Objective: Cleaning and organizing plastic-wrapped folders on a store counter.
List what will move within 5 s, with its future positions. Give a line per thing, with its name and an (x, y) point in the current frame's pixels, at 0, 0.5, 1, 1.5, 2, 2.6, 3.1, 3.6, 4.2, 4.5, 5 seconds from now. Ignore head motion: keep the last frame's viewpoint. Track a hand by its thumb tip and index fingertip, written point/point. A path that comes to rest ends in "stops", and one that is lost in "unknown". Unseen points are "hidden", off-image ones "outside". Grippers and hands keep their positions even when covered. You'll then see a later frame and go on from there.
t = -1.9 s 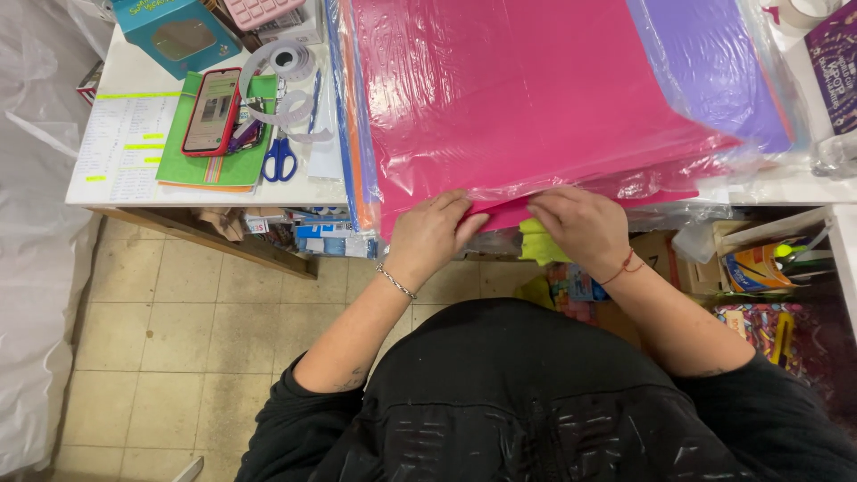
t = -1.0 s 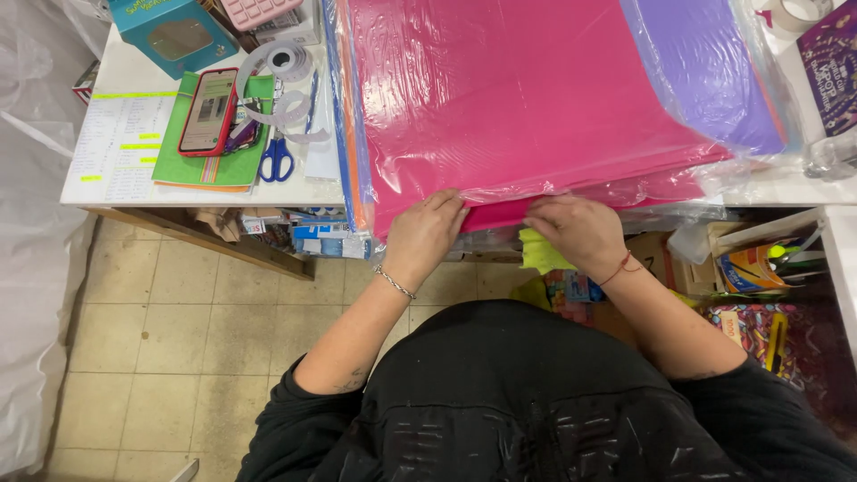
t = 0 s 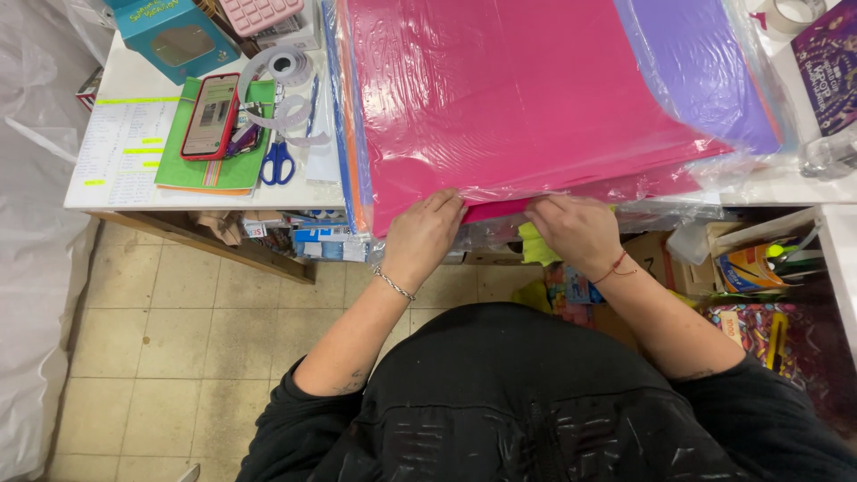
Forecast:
pink plastic-wrapped sheet pack: (503, 84) (503, 81) (501, 80) (501, 81) (502, 80) (504, 82) (514, 83) (524, 91) (558, 121) (620, 117) (611, 134)
yellow-green cleaning cloth: (537, 244) (536, 234) (540, 254) (546, 245) (535, 229) (538, 242) (567, 294) (586, 289) (592, 302) (676, 317) outside
left hand: (463, 211)/(458, 199) (469, 219)/(459, 198) (459, 210)/(455, 198) (461, 212)/(458, 200) (470, 213)/(460, 200) (470, 228)/(458, 214) (457, 246)/(475, 227) (504, 280)/(525, 264) (492, 257)/(495, 243) (434, 229)/(434, 197) (480, 256)/(502, 233)
right hand: (528, 216)/(535, 212) (528, 205)/(536, 201) (526, 223)/(525, 212) (529, 215)/(535, 209) (529, 199)/(536, 193) (531, 217)/(534, 209) (541, 256)/(530, 252) (594, 231)/(560, 264) (604, 250)/(598, 248) (684, 261)/(681, 262) (856, 172)/outside

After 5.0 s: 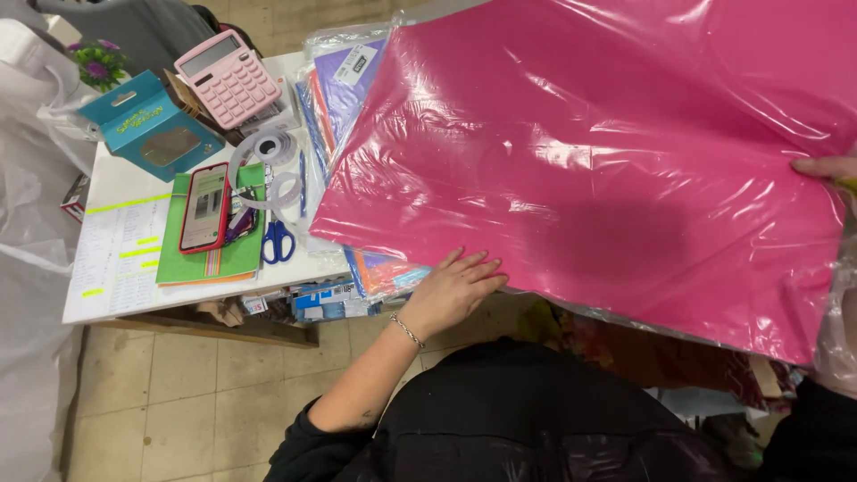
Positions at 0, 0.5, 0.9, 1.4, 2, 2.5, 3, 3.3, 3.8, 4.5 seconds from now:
pink plastic-wrapped sheet pack: (583, 167) (531, 142) (506, 143) (529, 135) (498, 134) (509, 145) (502, 143) (501, 146) (494, 158) (539, 156)
yellow-green cleaning cloth: (848, 186) (721, 103) (618, 79) (516, 207) (380, 188) (481, 42) (503, 124) (408, 253) (711, 191) (615, 279)
left hand: (487, 296)/(503, 272) (523, 280)/(524, 241) (527, 277)/(522, 242) (432, 264)/(392, 215) (428, 269)/(393, 202) (426, 272)/(398, 204) (425, 258)/(396, 197) (391, 218)/(369, 189) (374, 229)/(341, 213) (379, 253)/(361, 261)
right hand: (805, 166)/(809, 172) (680, 83)/(707, 65) (608, 63)/(630, 28) (490, 248)/(466, 216) (409, 202)/(379, 188) (482, 56)/(475, 38) (510, 139)/(494, 127) (438, 273)/(406, 254) (712, 206)/(704, 191) (622, 250)/(605, 263)

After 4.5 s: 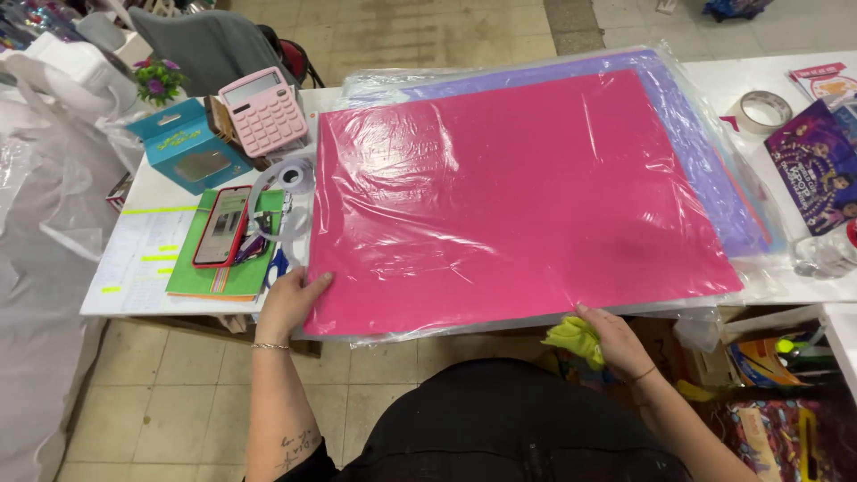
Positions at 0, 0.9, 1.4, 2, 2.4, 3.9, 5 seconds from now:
pink plastic-wrapped sheet pack: (506, 201) (473, 246) (114, 302) outside outside outside outside
yellow-green cleaning cloth: (576, 339) (610, 369) (393, 403) (84, 367) (12, 404) outside outside
left hand: (329, 277)/(315, 281) (309, 351)/(315, 338) outside outside outside outside outside
right hand: (585, 309)/(568, 320) (617, 341)/(610, 326) (400, 356)/(393, 337) (51, 350)/(33, 350) outside outside outside

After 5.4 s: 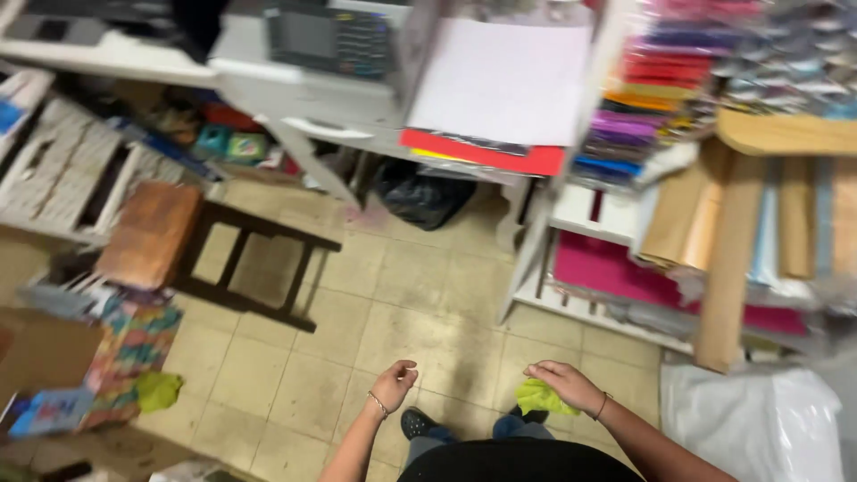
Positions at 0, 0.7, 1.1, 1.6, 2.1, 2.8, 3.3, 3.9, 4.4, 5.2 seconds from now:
yellow-green cleaning cloth: (542, 396) (371, 380) (332, 428) outside outside outside outside outside outside outside
left hand: (416, 370)/(414, 363) (342, 432)/(333, 425) outside outside outside outside outside outside outside outside
right hand: (533, 369)/(525, 372) (356, 380)/(355, 379) (317, 441)/(316, 443) outside outside outside outside outside outside outside

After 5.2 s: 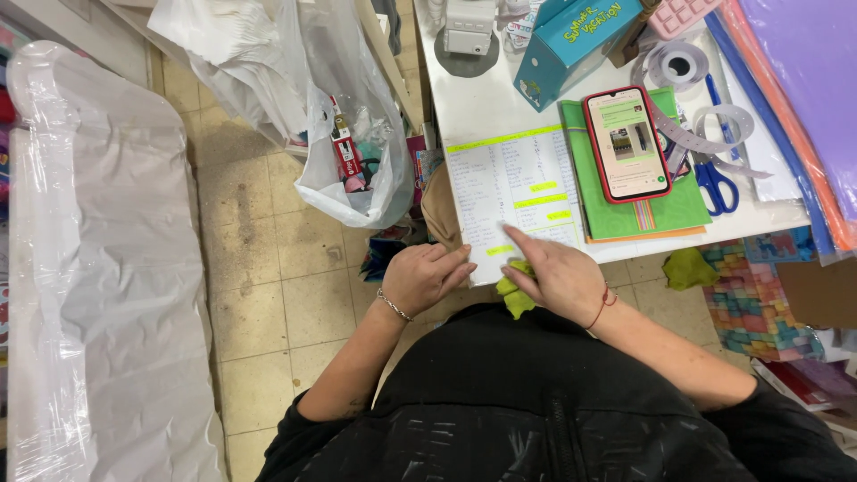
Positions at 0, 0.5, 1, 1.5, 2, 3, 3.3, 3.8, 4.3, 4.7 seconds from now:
yellow-green cleaning cloth: (517, 288) (516, 287) (516, 287) (516, 284) (517, 285) (514, 283) (530, 306) (636, 338) (666, 360) (580, 359)
left hand: (473, 269)/(467, 251) (479, 271)/(470, 243) (478, 273)/(472, 255) (478, 275)/(473, 260) (479, 275)/(473, 261) (479, 274)/(473, 258) (495, 277)/(484, 262) (633, 321)/(627, 311) (636, 344)/(629, 330) (530, 333)/(523, 316)
right hand: (506, 271)/(504, 232) (504, 269)/(510, 223) (507, 269)/(501, 245) (506, 267)/(501, 237) (507, 267)/(503, 230) (507, 265)/(510, 226) (523, 287)/(522, 259) (631, 326)/(627, 304) (654, 351)/(639, 326) (568, 351)/(549, 313)

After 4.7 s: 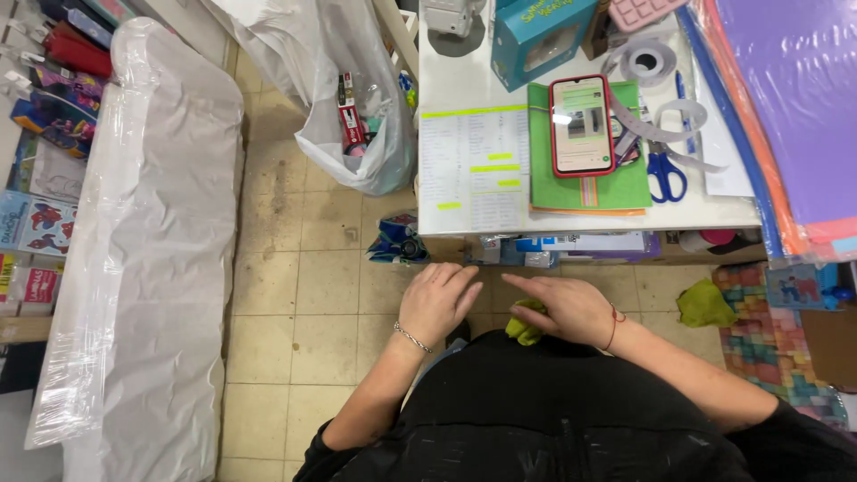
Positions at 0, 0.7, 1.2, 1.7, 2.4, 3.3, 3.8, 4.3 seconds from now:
yellow-green cleaning cloth: (526, 323) (465, 268) (470, 278) (520, 298) (779, 385) outside outside outside
purple plastic-wrapped sheet pack: (810, 94) (810, 94) (810, 94) (810, 94) outside outside outside outside
left hand: (480, 288)/(476, 271) (437, 262)/(434, 214) (436, 258)/(440, 212) (484, 255)/(483, 221) (775, 248)/(783, 233) outside outside (818, 179)/(773, 162)
right hand: (516, 312)/(505, 277) (461, 257)/(474, 203) (465, 267)/(476, 205) (517, 285)/(528, 229) (782, 363)/(781, 364) outside outside outside

